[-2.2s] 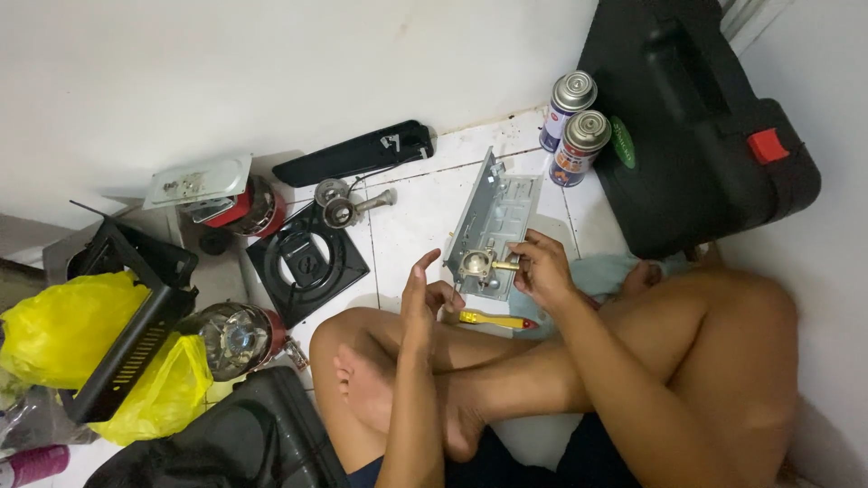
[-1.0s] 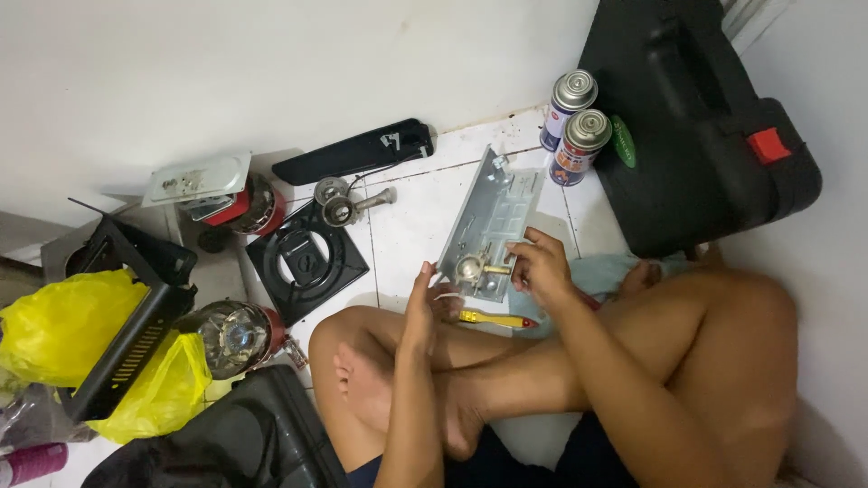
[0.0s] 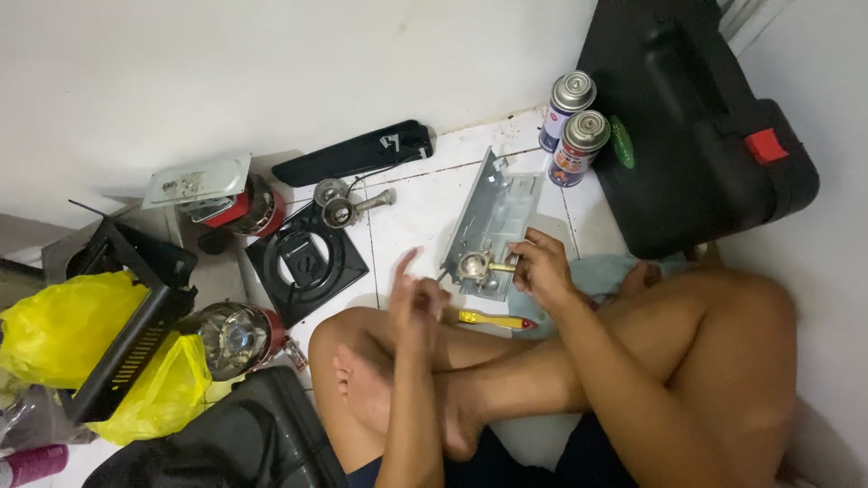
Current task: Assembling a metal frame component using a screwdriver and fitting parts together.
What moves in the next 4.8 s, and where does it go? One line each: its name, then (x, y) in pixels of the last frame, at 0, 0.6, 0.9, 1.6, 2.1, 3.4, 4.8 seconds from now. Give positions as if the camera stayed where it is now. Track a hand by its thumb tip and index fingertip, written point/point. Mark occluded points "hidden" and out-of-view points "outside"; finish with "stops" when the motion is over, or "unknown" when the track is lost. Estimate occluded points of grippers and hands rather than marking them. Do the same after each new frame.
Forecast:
left hand: (407, 272)/(415, 249) (435, 276)/(449, 262) (462, 299)/(448, 249) (411, 264)/(421, 256) (413, 259)/(437, 257) (450, 271)/(448, 262) (449, 389)/(455, 416)
right hand: (512, 245)/(509, 235) (513, 247)/(511, 235) (516, 241)/(512, 234) (514, 245)/(511, 231) (501, 242)/(502, 220) (517, 236)/(523, 220) (538, 330)/(554, 314)

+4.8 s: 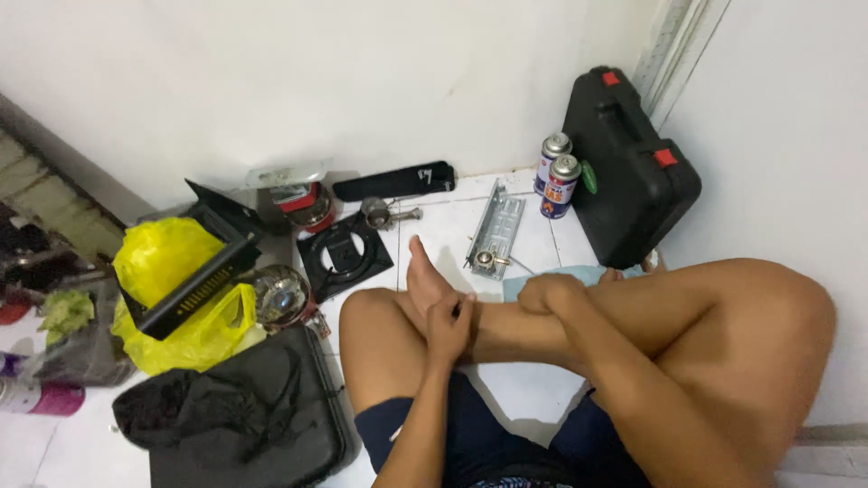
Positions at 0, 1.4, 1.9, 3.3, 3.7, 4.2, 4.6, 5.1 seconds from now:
long black panel with knob hole and white markings: (395, 183) (395, 183) (395, 183) (395, 183) (395, 183) (396, 185) (399, 199) (402, 205)
red-handled screwdriver: (526, 270) (526, 270) (525, 272) (534, 237) stops
left hand: (469, 292)/(471, 315) (380, 321)/(383, 324) (382, 298)/(384, 300) (416, 251)/(415, 249) (427, 181)/(425, 174) (408, 185)/(405, 164) (409, 212)/(408, 179) (426, 202)/(413, 185)
right hand: (532, 297)/(544, 293) (511, 302)/(515, 302) (542, 290)/(544, 290) (544, 261)/(542, 258) (546, 266)/(546, 260) (537, 262)/(539, 265) stops

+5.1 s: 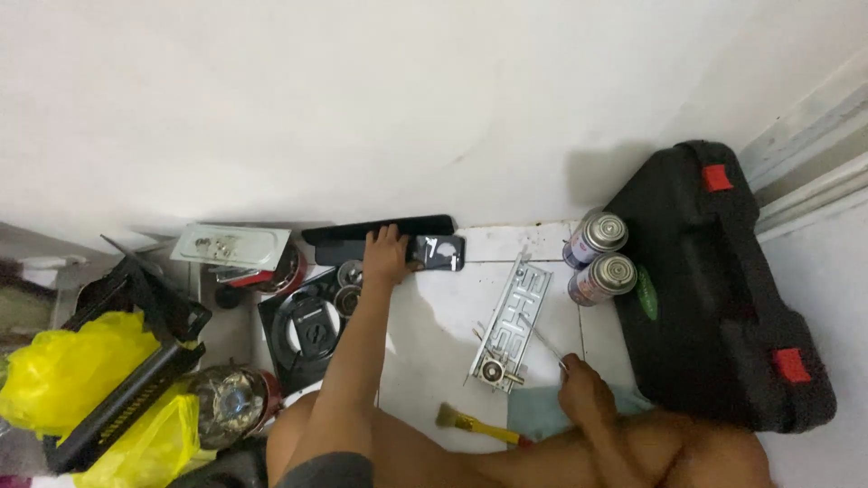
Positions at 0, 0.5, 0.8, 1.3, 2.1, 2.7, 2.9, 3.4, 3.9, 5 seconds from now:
long black panel with knob hole and white markings: (389, 252) (393, 251) (408, 244) (414, 253) (383, 339) (413, 336) (414, 345) (421, 330) (413, 325) (375, 316)
left hand: (419, 264)/(404, 238) (413, 246)/(411, 242) (424, 240)/(424, 231) (409, 258)/(422, 250) (359, 308)/(351, 291) (401, 302)/(399, 284) (401, 306)/(402, 290) (404, 305)/(386, 286) (394, 304)/(381, 286) (353, 301)/(341, 294)

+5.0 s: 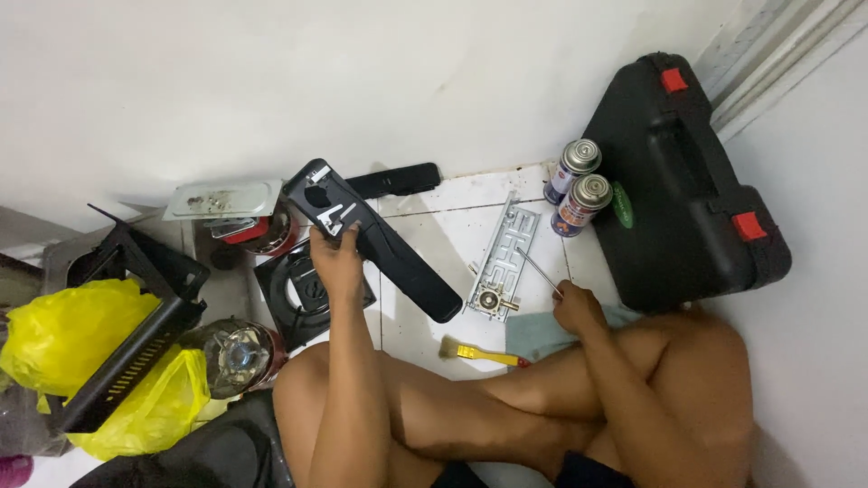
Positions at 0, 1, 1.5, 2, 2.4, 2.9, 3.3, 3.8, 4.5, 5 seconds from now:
long black panel with knob hole and white markings: (376, 241) (500, 328) (482, 306) (434, 273) (359, 253) (328, 255) (384, 260) (397, 255) (388, 248) (386, 250)
left hand: (354, 223)/(342, 218) (481, 287)/(475, 278) (464, 270)/(456, 264) (402, 244)/(389, 243) (323, 238)/(298, 241) (286, 244)/(269, 245) (356, 236)/(339, 233) (367, 237)/(352, 233) (356, 241)/(334, 239) (342, 247)/(312, 244)
right hand: (561, 301)/(558, 299) (560, 304)/(558, 301) (556, 303)/(554, 301) (548, 304)/(547, 299) (547, 305)/(549, 297) (545, 304)/(549, 298) (553, 308)/(556, 300) (553, 308)/(555, 299) (555, 308)/(559, 299) (554, 291)/(552, 282)

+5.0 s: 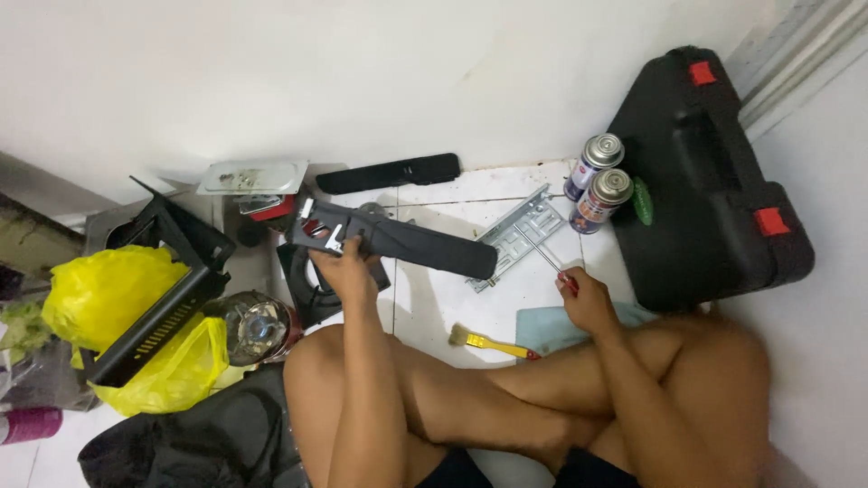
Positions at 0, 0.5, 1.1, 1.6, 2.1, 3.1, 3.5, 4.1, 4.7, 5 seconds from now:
silver metal frame with gas valve: (517, 237) (517, 237) (517, 237) (517, 237) (517, 237) (517, 237) (517, 237) (511, 252) (524, 257) (519, 271)
long black panel with knob hole and white markings: (396, 240) (386, 233) (381, 226) (402, 234) (417, 243) (398, 234) (380, 225) (392, 229) (363, 229) (323, 234)
red-handled screwdriver: (555, 267) (550, 275) (546, 273) (546, 277) (547, 284) (544, 273) (565, 274) (564, 262) (563, 247) (563, 247)
left hand: (353, 235)/(325, 232) (344, 230)/(315, 229) (340, 227)/(310, 228) (365, 232)/(335, 232) (378, 236)/(354, 232) (359, 231)/(330, 232) (337, 228)/(307, 230) (349, 224)/(314, 224) (313, 234)/(279, 237) (283, 244)/(253, 251)
right hand: (563, 286)/(561, 277) (564, 298)/(566, 295) (560, 294)/(563, 290) (560, 294)/(563, 294) (559, 298)/(561, 294) (560, 303)/(567, 300) (565, 305)/(575, 308) (506, 234)/(494, 217) (498, 238)/(500, 241) (511, 242)/(510, 240)

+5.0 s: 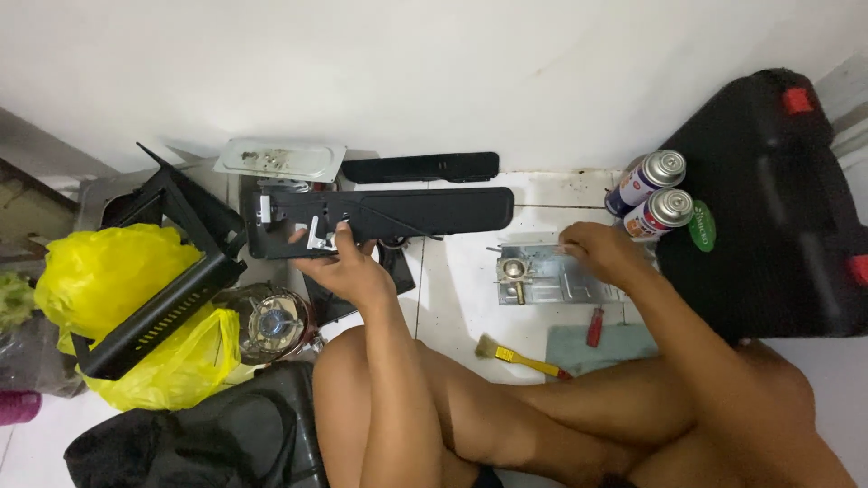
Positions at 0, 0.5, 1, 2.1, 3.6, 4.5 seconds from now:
silver metal frame with gas valve: (560, 274) (576, 298) (578, 298) (595, 296) (568, 311) (573, 304)
long black panel with knob hole and white markings: (381, 217) (444, 222) (451, 231) (476, 259) (512, 240) (534, 231)
left hand: (338, 224)/(304, 228) (414, 223)/(384, 225) (432, 228)/(404, 222) (407, 212)/(416, 246) (449, 237)/(451, 251) (466, 221)/(479, 259)
right hand: (567, 245)/(564, 243) (591, 276)/(592, 276) (595, 272)/(593, 271) (615, 270)/(615, 271) (565, 289)/(563, 289) (541, 287)/(537, 264)

